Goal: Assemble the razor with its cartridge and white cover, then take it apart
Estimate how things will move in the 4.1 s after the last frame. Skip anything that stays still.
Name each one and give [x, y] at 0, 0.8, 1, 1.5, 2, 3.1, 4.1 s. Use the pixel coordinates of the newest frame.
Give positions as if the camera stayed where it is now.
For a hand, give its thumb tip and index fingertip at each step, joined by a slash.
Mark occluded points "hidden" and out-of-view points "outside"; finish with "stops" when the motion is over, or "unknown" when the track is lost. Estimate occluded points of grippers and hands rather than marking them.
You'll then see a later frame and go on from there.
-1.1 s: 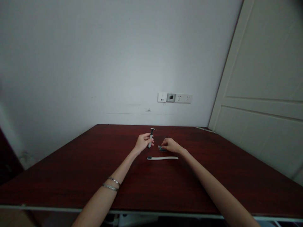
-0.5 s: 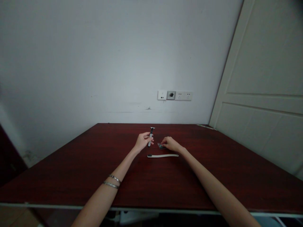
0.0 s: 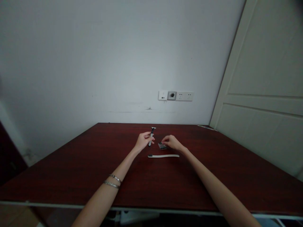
green razor cartridge: [161, 143] [156, 138] [156, 137] [156, 135] [160, 131] [155, 127] [154, 128]
right hand: [163, 143]/[161, 143] [158, 138]/[157, 138] [161, 139]/[158, 136] [161, 139]/[157, 137] [162, 131]/[160, 131] [157, 127]/[156, 128] [156, 128]/[154, 130]

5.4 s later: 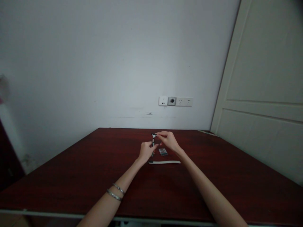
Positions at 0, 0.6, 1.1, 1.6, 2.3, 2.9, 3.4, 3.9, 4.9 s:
silver and black razor handle: [153, 144] [148, 141] [150, 140] [154, 149] [153, 150] [154, 153] stops
green razor cartridge: [154, 134] [146, 130] [150, 130] [153, 144] [152, 144] hidden hidden hidden hidden
green razor cartridge: hidden hidden hidden hidden [148, 146] [154, 143] [156, 146] [158, 142] [157, 147]
left hand: [158, 144]/[156, 149] [151, 138]/[151, 138] [154, 138]/[154, 143] [149, 150]/[149, 147] [150, 151]/[150, 149] [156, 149]/[158, 142] [157, 151]/[160, 145] [157, 146]/[157, 144] [155, 148]/[156, 149]
right hand: [157, 135]/[154, 135] [157, 139]/[155, 141] [151, 146]/[153, 151] [153, 152]/[155, 152] [153, 152]/[155, 152] [161, 142]/[160, 143] [159, 145]/[159, 147] [161, 141]/[159, 141] [159, 146]/[158, 147]

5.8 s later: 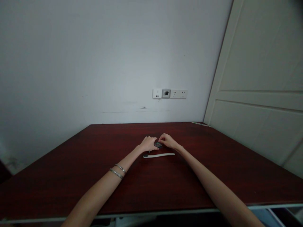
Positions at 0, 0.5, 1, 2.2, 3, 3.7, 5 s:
silver and black razor handle: hidden hidden hidden [149, 146] [156, 136] [193, 138] [194, 140]
green razor cartridge: hidden hidden hidden [147, 138] [153, 131] [189, 133] [188, 134]
clear cartridge tray: [158, 145] [158, 145] [158, 145] [158, 145] [158, 145] [159, 144] [166, 142]
left hand: [158, 149]/[157, 141] [157, 149]/[157, 139] [157, 149]/[157, 140] [140, 128]/[143, 127] [144, 139]/[145, 139] [159, 147]/[159, 139] [167, 148]/[167, 135]
right hand: [160, 141]/[159, 142] [158, 142]/[158, 144] [158, 143]/[158, 145] [149, 145]/[149, 145] [157, 140]/[158, 140] [193, 141]/[193, 140] [168, 150]/[165, 141]

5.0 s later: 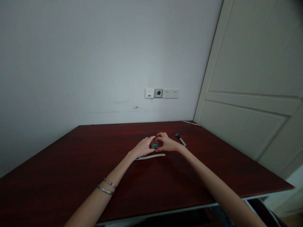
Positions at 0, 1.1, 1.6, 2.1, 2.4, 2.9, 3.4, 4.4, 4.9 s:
clear cartridge tray: [155, 145] [189, 142] stops
white toothbrush with dark bristles: [151, 156] [151, 156] [152, 156] [156, 151] [158, 150] [186, 133] [193, 141] [194, 146] [194, 146]
left hand: [156, 151]/[157, 138] [151, 151]/[152, 150] [155, 157]/[155, 155] [154, 152]/[156, 153] [158, 151]/[157, 153] [150, 136]/[151, 129] [138, 139]/[138, 132] [136, 143]/[136, 138] [137, 144]/[135, 142]
right hand: [157, 153]/[155, 143] [192, 146]/[186, 141] [176, 139]/[171, 132] [164, 151]/[163, 150] [163, 153]/[163, 153] [186, 137]/[188, 138] [195, 145]/[198, 146] [155, 139]/[155, 137] [153, 142]/[152, 141]

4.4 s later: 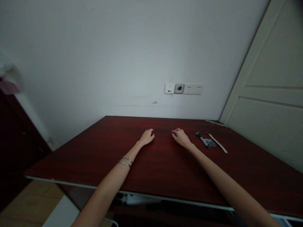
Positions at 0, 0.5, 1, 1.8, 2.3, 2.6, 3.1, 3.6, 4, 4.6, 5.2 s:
silver and black razor handle: [203, 140] [203, 140] [203, 140] [203, 140] [201, 139] [200, 137] [181, 132] [168, 139] [167, 138] [156, 132] [150, 137]
green razor cartridge: [197, 133] [197, 133] [197, 133] [197, 133] [197, 134] [196, 133] [178, 122] [166, 129] [166, 128] [157, 126] [150, 132]
left hand: [154, 135]/[154, 131] [154, 136]/[153, 134] [154, 136]/[154, 134] [154, 136]/[155, 135] [154, 136]/[154, 134] [154, 136]/[154, 134] [154, 136]/[154, 134] [155, 136]/[155, 135] [168, 140]/[165, 142] [156, 135]/[154, 137] [151, 139]/[148, 139]
right hand: [173, 134]/[172, 132] [171, 137]/[170, 135] [170, 138]/[169, 135] [198, 131]/[200, 130] [200, 137]/[205, 136] [199, 136]/[203, 135] [180, 128]/[180, 130] [167, 135]/[168, 136] [165, 133]/[166, 136] [183, 129]/[182, 129] [216, 147]/[206, 135]

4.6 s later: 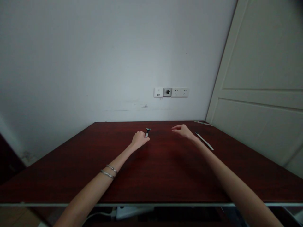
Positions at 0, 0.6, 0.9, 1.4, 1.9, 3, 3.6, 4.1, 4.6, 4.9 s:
silver and black razor handle: [147, 135] [141, 140] [142, 141] stops
green razor cartridge: [148, 129] [142, 135] [143, 137] [143, 136] hidden hidden hidden [143, 136] stops
clear cartridge tray: [199, 142] [199, 142] [199, 142] [198, 140] [173, 140] [156, 140] [153, 141] stops
white toothbrush with dark bristles: [205, 141] [205, 141] [205, 141] [205, 141] [205, 141] hidden [203, 140] [199, 139] [165, 141] [165, 142]
left hand: [148, 139]/[146, 141] [143, 143]/[140, 144] [143, 144]/[141, 145] [144, 137]/[141, 141] [160, 147]/[160, 136] [154, 144]/[154, 139] [151, 146]/[151, 140] [144, 131]/[144, 129] [133, 132]/[135, 133] [131, 134]/[133, 134]
right hand: [173, 131]/[172, 130] [204, 145]/[195, 135] [203, 145]/[194, 137] [197, 142]/[194, 134] [174, 144]/[170, 129] [181, 137]/[180, 130] [203, 141]/[207, 143] [198, 141]/[198, 142] [166, 143]/[166, 143] [164, 144]/[165, 144]

